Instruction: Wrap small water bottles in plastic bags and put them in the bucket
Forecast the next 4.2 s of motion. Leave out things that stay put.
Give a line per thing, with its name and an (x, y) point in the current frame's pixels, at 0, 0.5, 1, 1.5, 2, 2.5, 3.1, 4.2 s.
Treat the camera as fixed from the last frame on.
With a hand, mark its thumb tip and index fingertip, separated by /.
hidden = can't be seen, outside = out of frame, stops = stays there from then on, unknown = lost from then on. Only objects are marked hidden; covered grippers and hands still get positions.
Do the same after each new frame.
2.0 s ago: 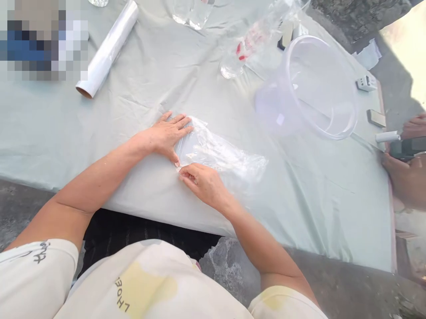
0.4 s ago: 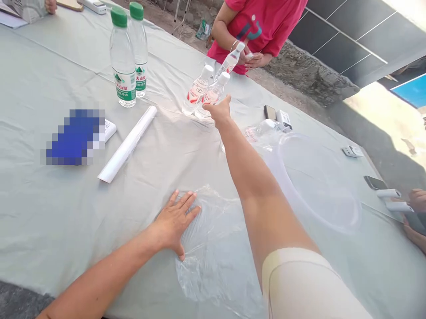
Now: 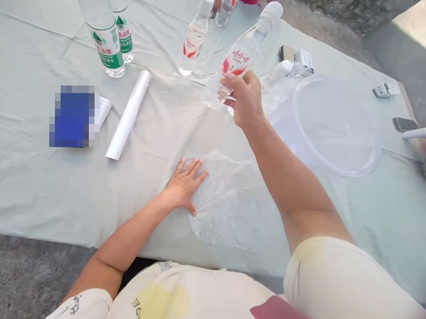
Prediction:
small red-label water bottle: (241, 58) (216, 222) (209, 189) (206, 189) (210, 192) (209, 199) (218, 199) (251, 207)
clear plastic wrap sheet: (228, 202) (244, 204) (251, 217) (249, 212) (233, 212) (223, 210) (236, 224) (251, 210)
left hand: (194, 214)/(207, 173) (195, 215)/(206, 170) (196, 215)/(208, 166) (181, 197)/(178, 172) (186, 212)/(180, 219) (188, 226)/(191, 219) (209, 224)/(212, 223) (268, 251)/(264, 245)
right hand: (237, 73)/(214, 90) (223, 221)/(218, 225) (210, 195)/(215, 195) (209, 196)/(210, 189) (231, 181)/(222, 168) unknown

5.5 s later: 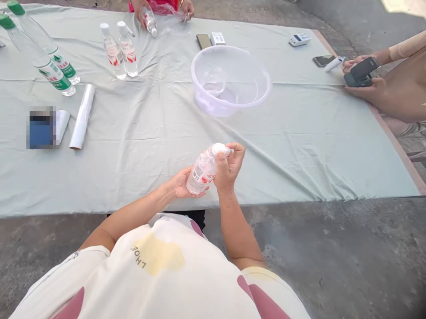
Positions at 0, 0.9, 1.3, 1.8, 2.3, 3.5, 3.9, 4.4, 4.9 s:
small red-label water bottle: (206, 169) (163, 116) (165, 70) (170, 62) stops
clear plastic wrap sheet: (206, 169) (163, 115) (165, 70) (171, 61) stops
clear plastic wrap sheet: (214, 86) (214, 86) (214, 86) (214, 86) (218, 74) (167, 150) (169, 169) (172, 165) (168, 158)
left hand: (197, 165)/(204, 173) (160, 144)/(148, 127) (159, 145)/(160, 138) (158, 144)/(161, 140) (157, 144)/(161, 144) (165, 157)/(167, 156) (146, 154)/(146, 157) (146, 156)/(148, 156) (141, 159)/(141, 156)
right hand: (220, 151)/(226, 148) (179, 96)/(184, 103) (161, 50)/(174, 51) (202, 44)/(208, 54) (218, 60)/(218, 71) (169, 160)/(171, 163) (189, 163)/(190, 161) (177, 187)/(164, 184) (166, 150)/(167, 139)

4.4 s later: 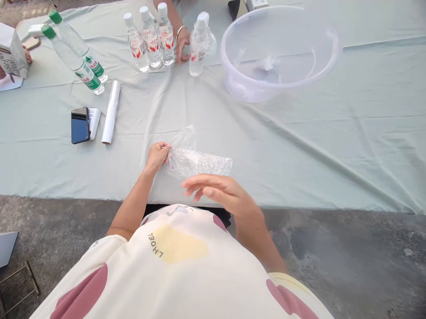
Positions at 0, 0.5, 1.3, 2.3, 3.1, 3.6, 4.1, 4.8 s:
small red-label water bottle: (166, 35) (166, 35) (166, 35) (163, 29) (163, 84) (171, 146) (176, 149) (175, 152)
clear plastic wrap sheet: (194, 159) (189, 152) (195, 149) (201, 146) (199, 144) (201, 147) (198, 149) (199, 143)
left hand: (168, 150)/(170, 150) (163, 153)/(163, 150) (178, 166)/(171, 139) (173, 34)/(160, 12) (159, 60)/(151, 61) (181, 121)/(174, 127) (182, 121)/(175, 127) (168, 164)/(169, 168)
right hand: (202, 185)/(187, 181) (188, 144)/(189, 131) (206, 132)/(209, 121) (176, 159)/(177, 137) (176, 158)/(180, 128) (176, 161)/(181, 127) (189, 145)/(184, 127) (180, 142)/(175, 138)

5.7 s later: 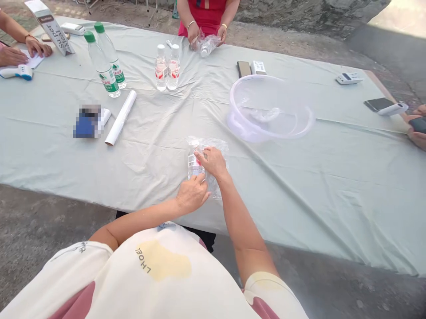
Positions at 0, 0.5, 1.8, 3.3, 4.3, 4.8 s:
small red-label water bottle: (195, 160) (206, 164) (231, 166) (194, 148) (205, 87) (205, 87)
clear plastic wrap sheet: (206, 165) (209, 160) (230, 168) (191, 148) (206, 86) (206, 86)
clear plastic wrap sheet: (263, 114) (263, 114) (263, 114) (263, 114) (253, 119) (247, 112)
left hand: (208, 192)/(206, 189) (234, 190)/(241, 188) (216, 164)/(211, 154) (176, 150)/(176, 139) (178, 150)/(181, 150) (182, 149)/(183, 149)
right hand: (196, 151)/(197, 157) (203, 161)/(205, 151) (233, 164)/(234, 169) (208, 120)/(209, 134) (249, 94)/(255, 98) (249, 104)/(245, 104)

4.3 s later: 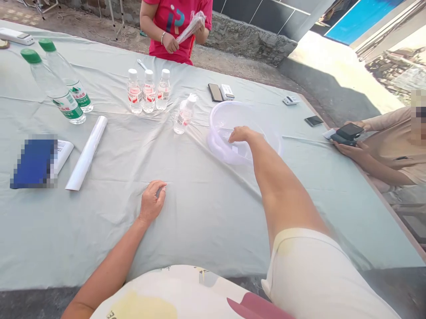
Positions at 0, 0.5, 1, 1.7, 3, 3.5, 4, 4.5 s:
small red-label water bottle: (162, 90) (162, 90) (162, 90) (162, 90) (162, 90) (162, 90) (171, 104) (174, 211)
clear plastic wrap sheet: (231, 141) (230, 143) (179, 196) (177, 210) (181, 199) (186, 202) (184, 204) (191, 210)
left hand: (163, 189)/(167, 187) (168, 189)/(169, 188) (174, 200)/(173, 207) (142, 196)/(142, 202) (157, 229)/(157, 194) stops
right hand: (227, 122)/(233, 126) (239, 149)/(232, 144) (188, 207)/(187, 194) (208, 199)/(209, 193) (185, 180)/(183, 168) (164, 106)/(176, 91) (169, 96)/(173, 91) (168, 177)/(169, 184)

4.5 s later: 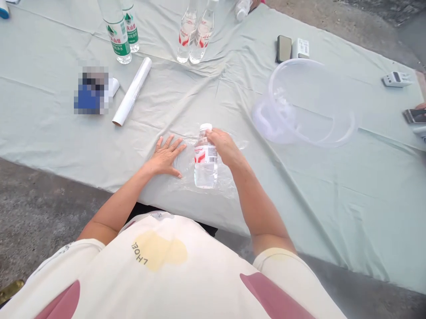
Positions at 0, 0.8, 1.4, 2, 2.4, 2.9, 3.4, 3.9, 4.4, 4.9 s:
small red-label water bottle: (206, 159) (192, 161) (193, 162) (207, 160) (218, 153) (238, 159) (248, 164) (251, 162) (229, 159) (216, 151)
clear plastic wrap sheet: (216, 168) (208, 166) (209, 167) (215, 161) (224, 155) (236, 156) (245, 163) (249, 157) (235, 153) (213, 151)
left hand: (182, 176)/(186, 144) (169, 168)/(168, 155) (175, 180)/(176, 182) (216, 199)/(217, 186) (228, 196)/(228, 183) (262, 216)/(266, 207) (234, 182)/(229, 182) (250, 171)/(240, 173) (211, 156)/(211, 158) (192, 141)/(186, 132)
right hand: (207, 125)/(204, 136) (198, 136)/(202, 133) (196, 130)/(188, 132) (206, 141)/(203, 144) (235, 139)/(233, 133) (221, 157)/(230, 144) (242, 159)/(256, 151) (247, 160)/(257, 155) (268, 174)/(269, 164) (244, 159)/(231, 150)

